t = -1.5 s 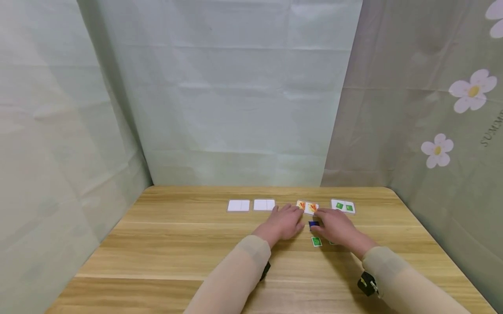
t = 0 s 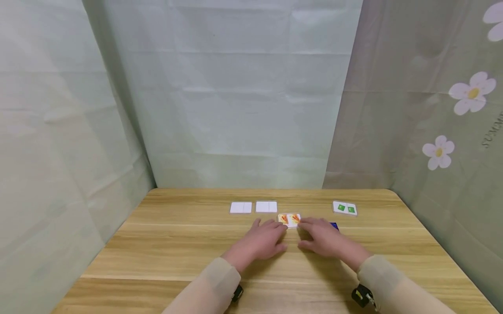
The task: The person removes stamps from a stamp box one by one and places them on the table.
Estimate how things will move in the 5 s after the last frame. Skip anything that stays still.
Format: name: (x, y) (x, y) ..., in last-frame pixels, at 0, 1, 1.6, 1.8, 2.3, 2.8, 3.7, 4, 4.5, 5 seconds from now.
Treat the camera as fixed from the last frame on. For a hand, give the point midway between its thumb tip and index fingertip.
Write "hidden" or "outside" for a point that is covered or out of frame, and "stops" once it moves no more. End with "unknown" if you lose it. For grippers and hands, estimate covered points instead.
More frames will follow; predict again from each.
white stamp box: (289, 221) (282, 231) (279, 238) (279, 238) (278, 241) (278, 241) (276, 246) stops
clear plastic lid: (289, 220) (282, 230) (279, 237) (279, 237) (278, 240) (278, 240) (276, 245) stops
yellow and red stamp: (296, 219) (288, 230) (285, 235) (285, 236) (285, 237) (284, 239) (282, 243) stops
yellow and red stamp: (284, 219) (275, 230) (272, 236) (272, 237) (271, 239) (271, 239) (268, 244) stops
left hand: (279, 238) (270, 254) (266, 260) (266, 261) (264, 259) (265, 243) (262, 248) stops
right hand: (290, 236) (283, 250) (282, 258) (282, 260) (282, 258) (278, 242) (274, 248) stops

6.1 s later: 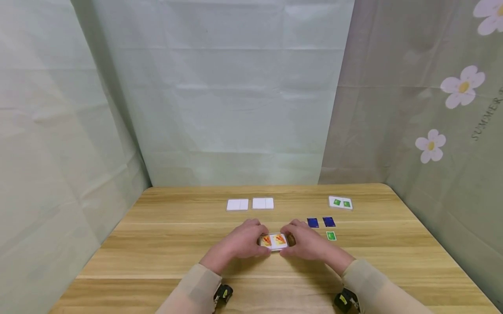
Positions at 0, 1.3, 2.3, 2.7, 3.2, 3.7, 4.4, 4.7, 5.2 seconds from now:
clear plastic lid: (273, 240) (273, 239) (271, 238) (258, 231) (244, 225) (236, 224) stops
left hand: (260, 246) (260, 245) (259, 242) (245, 231) (230, 225) (223, 223) (221, 225) (226, 222) (245, 228)

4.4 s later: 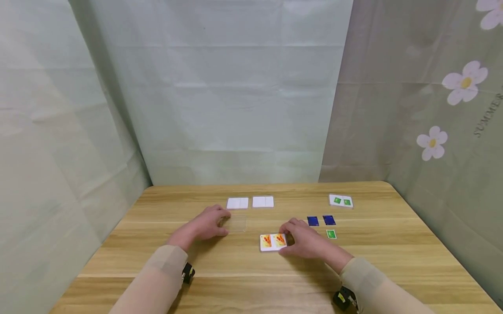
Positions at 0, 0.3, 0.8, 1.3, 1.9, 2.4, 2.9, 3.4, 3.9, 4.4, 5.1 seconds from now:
yellow and red stamp: (280, 240) (280, 240) (280, 240) (280, 240) (280, 240) (280, 240) (280, 239) (280, 239) (279, 238) (280, 236) (302, 225)
left hand: (221, 224) (226, 221) (244, 227) (257, 238) (258, 245) stops
right hand: (271, 246) (271, 245) (270, 245) (271, 245) (271, 245) (271, 245) (272, 242) (272, 239) (272, 238) (275, 234) (295, 222)

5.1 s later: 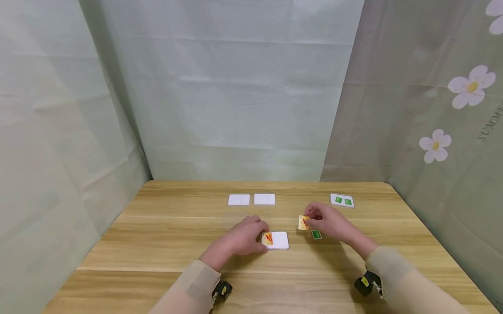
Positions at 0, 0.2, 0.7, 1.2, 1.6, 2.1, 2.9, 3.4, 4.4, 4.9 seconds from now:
yellow and red stamp: (304, 223) (312, 222) (330, 218) (343, 218) stops
right hand: (297, 221) (305, 219) (324, 216) (336, 215) (340, 214) (340, 216) (339, 213) (311, 213) (265, 233) (261, 236)

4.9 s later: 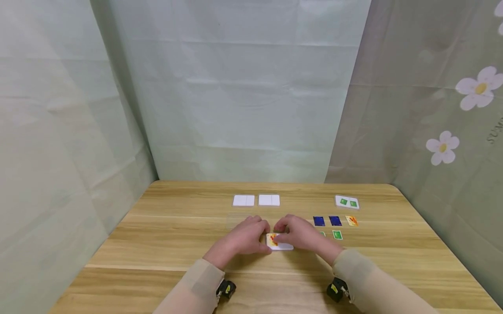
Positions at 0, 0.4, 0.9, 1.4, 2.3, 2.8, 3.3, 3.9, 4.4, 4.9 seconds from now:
yellow and red stamp: (273, 240) (273, 239) (274, 238) (275, 237) (293, 226) (313, 222) (331, 219) (348, 217) (361, 215) (366, 217)
right hand: (266, 237) (265, 239) (266, 238) (268, 237) (288, 223) (306, 220) (324, 218) (342, 214) (355, 211) (360, 214)

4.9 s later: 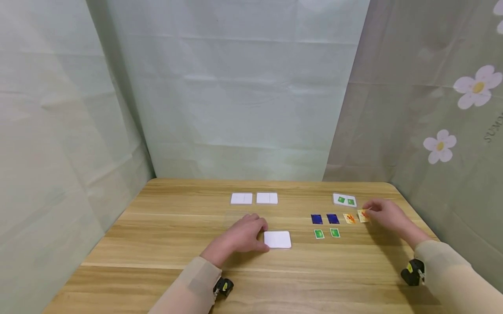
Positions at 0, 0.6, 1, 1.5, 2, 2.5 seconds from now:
right hand: (358, 212) (357, 214) (357, 215) (357, 215) (348, 210) (324, 211)

